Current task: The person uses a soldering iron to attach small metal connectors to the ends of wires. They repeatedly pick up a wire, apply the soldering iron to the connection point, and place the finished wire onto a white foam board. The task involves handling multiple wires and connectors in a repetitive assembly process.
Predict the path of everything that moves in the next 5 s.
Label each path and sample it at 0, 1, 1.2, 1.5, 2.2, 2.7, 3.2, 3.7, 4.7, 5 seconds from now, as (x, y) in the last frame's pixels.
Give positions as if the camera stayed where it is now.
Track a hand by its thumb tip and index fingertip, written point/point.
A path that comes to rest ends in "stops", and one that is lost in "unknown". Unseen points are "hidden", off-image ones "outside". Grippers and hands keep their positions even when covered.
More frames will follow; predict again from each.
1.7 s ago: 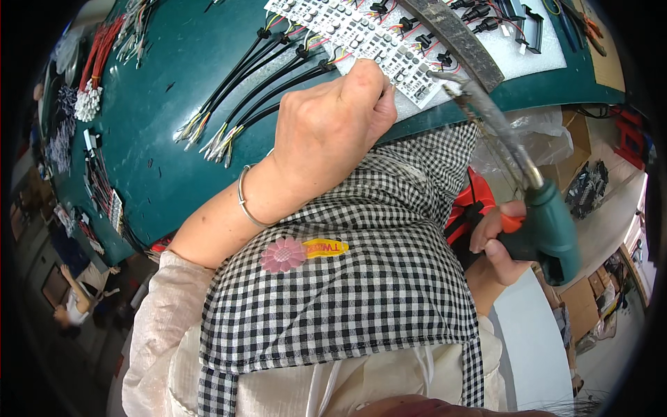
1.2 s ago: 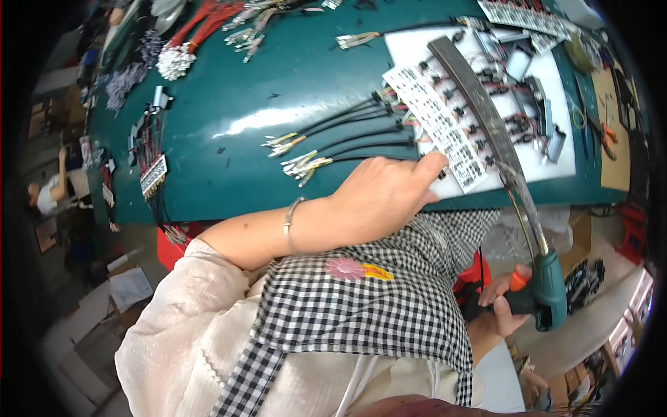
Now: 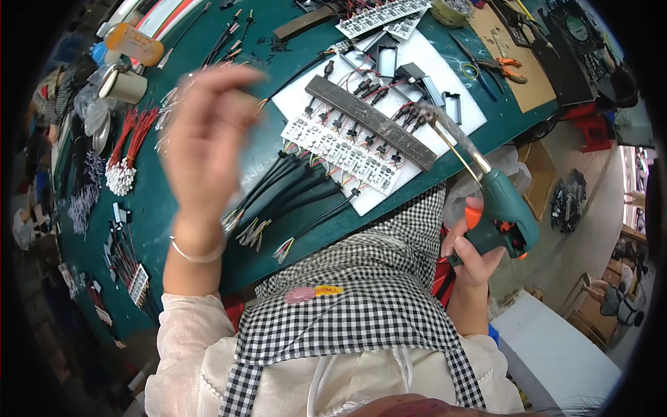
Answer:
green soldering gun: (498, 198) (478, 168) (480, 166) (481, 168) (485, 169) (485, 169) (480, 169) (464, 192) (452, 177) (458, 169)
black cable with colored leads: hidden (378, 243) (376, 245) (405, 219) (397, 229) (408, 222) (404, 219) (401, 223) (402, 219) (406, 215)
left hand: (241, 94)/(252, 73) (403, 215)/(414, 231) (401, 216)/(413, 229) (401, 213)/(405, 217) (402, 209)/(410, 224) (405, 217)/(408, 220) (402, 221)/(407, 213) (395, 213)/(403, 220) (403, 225)/(395, 224) (404, 222)/(397, 225)
right hand: (459, 237)/(473, 194) (423, 217)/(445, 175) (424, 217)/(448, 174) (421, 221)/(448, 175) (427, 214)/(451, 174) (429, 214)/(451, 175) (421, 213)/(445, 173) (408, 232)/(423, 201) (417, 216)/(436, 193) (414, 218)/(438, 180)

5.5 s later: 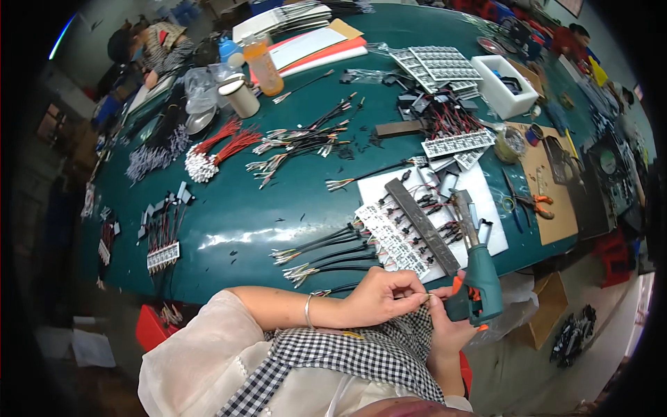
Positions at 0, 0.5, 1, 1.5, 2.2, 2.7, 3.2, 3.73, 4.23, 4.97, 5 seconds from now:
green soldering gun: (480, 269) (476, 267) (469, 267) (487, 304) (474, 335) (471, 335) (473, 335) (487, 333) (487, 336) (472, 339) (472, 339)
black cable with colored leads: (423, 295) (416, 301) (413, 294) (392, 276) (386, 281) (388, 281) (391, 280) (388, 280) (403, 277) (391, 282) (391, 282)
left hand: (423, 297)/(422, 298) (413, 300)/(411, 301) (411, 290)/(408, 292) (393, 277)/(388, 281) (397, 274)/(390, 278) stops
right hand: (432, 296)/(465, 271) (427, 300)/(449, 274) (420, 301)/(449, 273) (435, 330)/(461, 300) (442, 365)/(454, 343) (436, 362)/(448, 347) (438, 364)/(451, 345) (454, 362)/(467, 337) (452, 365)/(464, 341) (438, 366)/(449, 353) (439, 366)/(447, 354)

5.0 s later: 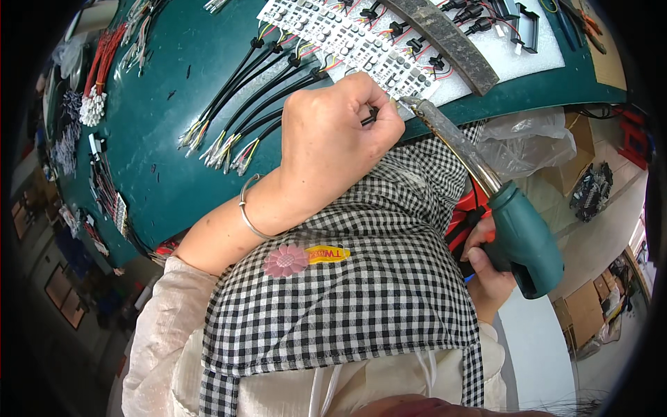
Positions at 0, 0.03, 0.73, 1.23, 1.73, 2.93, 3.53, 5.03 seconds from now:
green soldering gun: (516, 212) (516, 211) (545, 218) (537, 223) (511, 223) (547, 231) (542, 234) (538, 221)
black cable with colored leads: (369, 118) (368, 118) (369, 118) (366, 120) (372, 121) (381, 114) (383, 117) (390, 117)
left hand: (385, 101)/(374, 109) (385, 101)/(374, 109) (384, 101)/(377, 108) (386, 105)/(375, 108) (389, 105)/(379, 112) (382, 123)/(389, 94) (397, 114)/(394, 108) (391, 115)/(390, 113)
right hand: (469, 249)/(483, 229) (469, 249)/(481, 231) (493, 263)/(511, 213) (484, 264)/(501, 220) (481, 244)/(486, 231) (493, 266)/(513, 224) (486, 268)/(509, 228) (490, 253)/(502, 223)

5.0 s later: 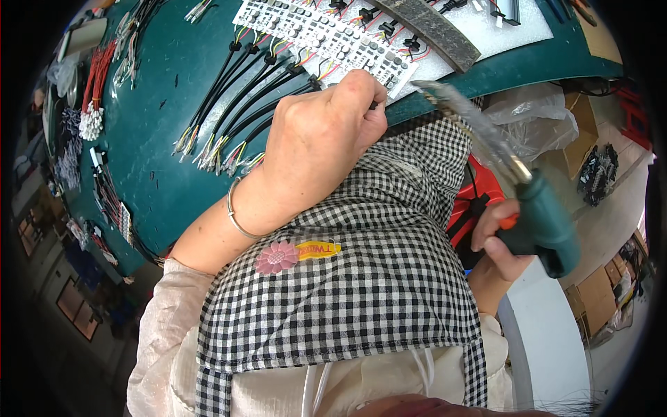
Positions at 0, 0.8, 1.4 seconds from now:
green soldering gun: (540, 203) (574, 203) outside
black cable with colored leads: (373, 105) (327, 140) (326, 133)
left hand: (375, 104)/(371, 101) (312, 153)/(309, 145) (312, 142)/(245, 64)
right hand: (491, 241)/(502, 208) (511, 239)/(542, 184) (414, 29)/outside

